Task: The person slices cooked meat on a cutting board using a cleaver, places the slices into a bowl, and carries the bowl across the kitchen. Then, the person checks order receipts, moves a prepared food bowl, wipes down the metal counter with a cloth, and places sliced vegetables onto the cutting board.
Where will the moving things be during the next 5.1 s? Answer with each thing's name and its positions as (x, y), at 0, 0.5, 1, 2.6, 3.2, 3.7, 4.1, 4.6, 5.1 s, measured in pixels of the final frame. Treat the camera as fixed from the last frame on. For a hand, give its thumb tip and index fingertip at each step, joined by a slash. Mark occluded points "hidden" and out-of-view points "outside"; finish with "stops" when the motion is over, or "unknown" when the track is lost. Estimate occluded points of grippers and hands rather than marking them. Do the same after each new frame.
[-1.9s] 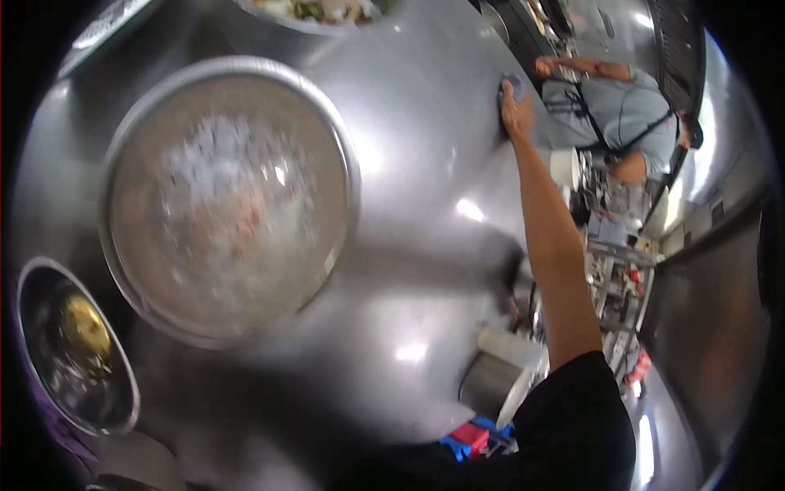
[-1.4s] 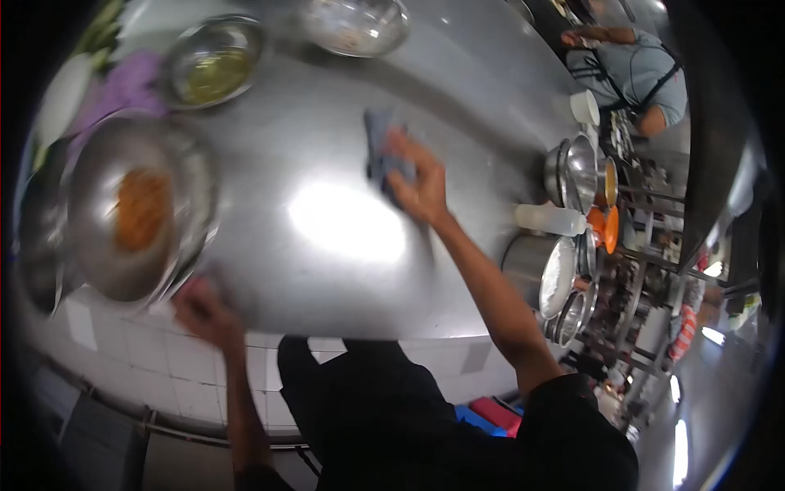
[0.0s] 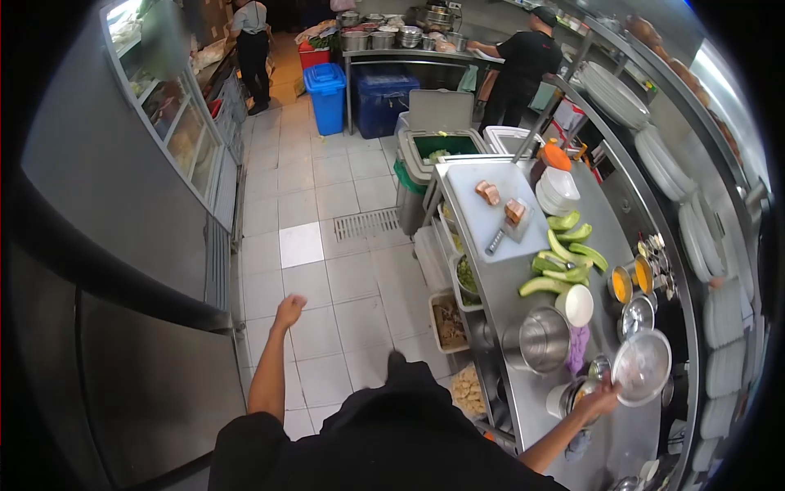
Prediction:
steel bowl of ice water: (642, 367) (445, 121) (423, 68) hidden hidden hidden hidden hidden hidden
steel cleaver: (510, 227) (510, 227) (510, 227) (510, 227) (510, 227) (510, 227) (510, 227) (523, 228) (525, 234)
left hand: (303, 298)/(302, 297) (277, 312)/(273, 314) (286, 193)/(291, 199) unknown
right hand: (618, 377)/(614, 375) (448, 122)/(452, 122) (420, 63)/(425, 64) unknown

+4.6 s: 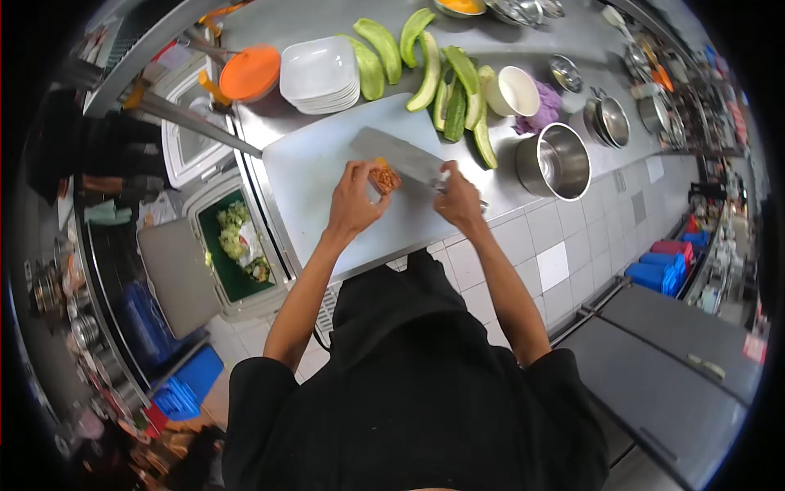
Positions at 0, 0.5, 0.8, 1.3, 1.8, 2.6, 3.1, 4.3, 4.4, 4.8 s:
steel cleaver: (415, 162) (429, 164) (430, 165) (439, 163) (401, 185) (388, 184) (399, 187) (416, 196) (405, 189) (424, 197)
thick chunk of cooked pork belly: (384, 179) (401, 194) (402, 195) (399, 193) (395, 197) (397, 200) hidden (398, 200) stops
left hand: (387, 189)/(378, 165) (397, 195)/(391, 181) (396, 192)/(403, 166) (393, 192)/(382, 174) (390, 198)/(376, 190) (392, 199)/(377, 188) (396, 203)/(380, 191) (403, 207)/(394, 191) stops
right hand: (444, 193)/(444, 171) (452, 190)/(459, 186) (453, 190)/(461, 191) (462, 192)/(469, 192) (443, 202)/(446, 191) (426, 194)/(421, 174) (421, 190)/(422, 177) (453, 222)/(451, 200) (439, 216)/(437, 195) (460, 224)/(457, 202)

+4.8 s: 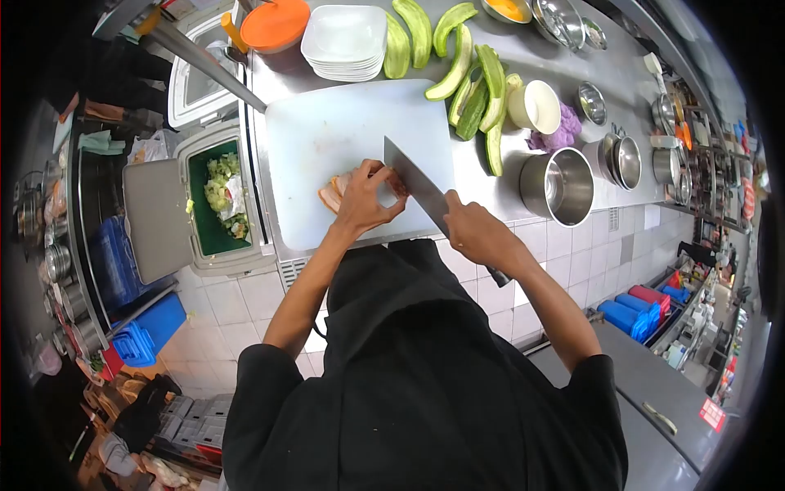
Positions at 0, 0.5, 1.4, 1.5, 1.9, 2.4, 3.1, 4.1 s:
steel cleaver: (423, 189) (395, 158) (400, 180) (392, 168) (437, 231) (480, 198) (460, 183) (457, 184)
striped pork belly slice: hidden hidden hidden hidden hidden (355, 184) (386, 166) (344, 176)
pale pork belly slice: (340, 187) (340, 187) (340, 187) (340, 187) (340, 187) (342, 189) (378, 171) hidden
browned pork belly slice: (330, 198) (330, 198) (330, 198) (330, 198) (330, 198) (331, 196) (372, 174) (302, 211)
left hand: (400, 196)/(395, 178) (396, 193)/(392, 171) (396, 196)/(393, 178) (395, 195)/(392, 177) (402, 190)/(399, 167) (363, 195)/(337, 155) (393, 187)/(376, 149) (354, 192)/(347, 151)
right hand: (453, 225)/(456, 201) (423, 205)/(424, 182) (421, 223)/(424, 201) (415, 215)/(418, 194) (460, 264)/(465, 256) (488, 225)/(496, 221) (471, 209)/(478, 202) (465, 208)/(473, 202)

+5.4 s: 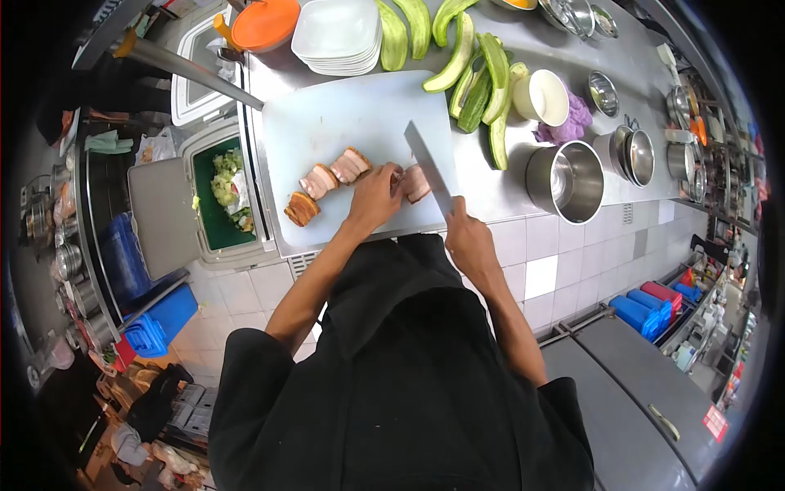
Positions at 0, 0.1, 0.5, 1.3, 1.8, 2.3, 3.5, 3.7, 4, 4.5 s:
steel cleaver: (433, 176) (422, 179) (427, 191) (408, 160) (418, 188) (415, 187) (439, 184) (437, 185) (423, 178) (421, 183)
left hand: (401, 184)/(399, 170) (401, 181)/(399, 168) (401, 179)/(399, 166) (398, 183)/(395, 171) (400, 184)/(396, 169) (397, 184)/(394, 169) (420, 190)/(405, 157) (417, 195)/(403, 161) stops
right hand: (451, 215)/(458, 208) (445, 220)/(450, 212) (453, 237)/(452, 216) (436, 201)/(439, 185) (445, 234)/(445, 215) (442, 230)/(442, 211) (457, 217)/(464, 212) (453, 220)/(461, 215) (446, 226)/(449, 211) (440, 230)/(443, 214)

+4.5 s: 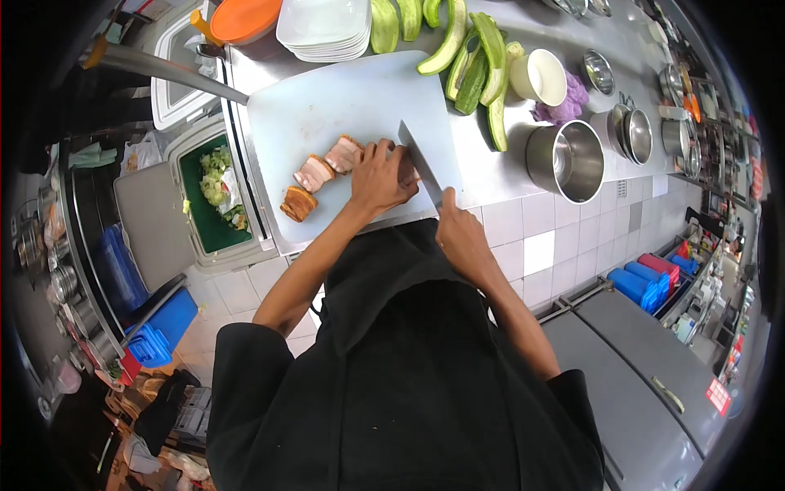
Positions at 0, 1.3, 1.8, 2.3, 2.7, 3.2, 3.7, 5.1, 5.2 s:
steel cleaver: (423, 169) (458, 164) (443, 167) (394, 175) (382, 159) (395, 186) (397, 159) (504, 184) (505, 185)
thick chunk of cooked pork belly: (407, 169) (418, 140) stops
striped pork belly slice: (343, 153) (343, 153) (387, 171) (380, 179) (387, 171) stops
left hand: (413, 179)/(402, 148) (410, 154)/(383, 120) (383, 188)/(377, 155) (376, 179)/(372, 163) (378, 182)/(374, 166) (369, 177)/(371, 167) (370, 166)/(373, 159) (373, 175)/(401, 166) (377, 170)/(405, 160)
right hand: (446, 217)/(447, 201) (472, 199)/(481, 194) (461, 208)/(471, 201) (414, 218)/(422, 205) (402, 197)/(409, 189) (415, 222)/(421, 208) (417, 198)/(425, 189) (505, 214)/(515, 213) (505, 216)/(516, 215)

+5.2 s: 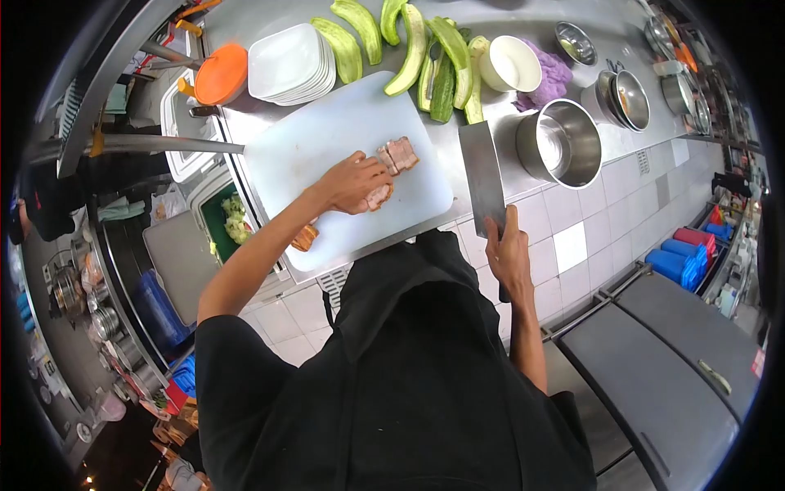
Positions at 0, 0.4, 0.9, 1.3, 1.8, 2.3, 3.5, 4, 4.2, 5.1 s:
steel cleaver: (485, 185) (488, 182) (474, 181) (470, 186) (460, 187) (432, 162) (354, 206) (335, 187) (333, 189) (340, 199)
striped pork belly slice: (378, 194) (401, 158) (401, 161) (399, 162) (399, 153) stops
pale pork belly slice: (312, 207) (312, 207) (312, 207) (312, 207) (321, 205) (329, 203) (358, 208) (353, 209) (354, 206) (361, 201)
left hand: (364, 194)/(387, 180) (388, 156)/(414, 148) (390, 156)/(416, 152) (389, 164)/(416, 153) (384, 173)/(411, 140) (323, 214)/(312, 186) (345, 219)/(335, 196) (345, 220)/(333, 201) (339, 215)/(329, 200) (332, 209)/(332, 205)
right hand: (490, 217)/(502, 214) (493, 216)/(504, 214) (481, 213)/(493, 208) (477, 216)/(488, 209) (470, 217)/(480, 210) (449, 192)/(458, 186) (393, 242)/(387, 224) (362, 213)/(367, 203) (361, 218)/(364, 206) (365, 226)/(371, 217)

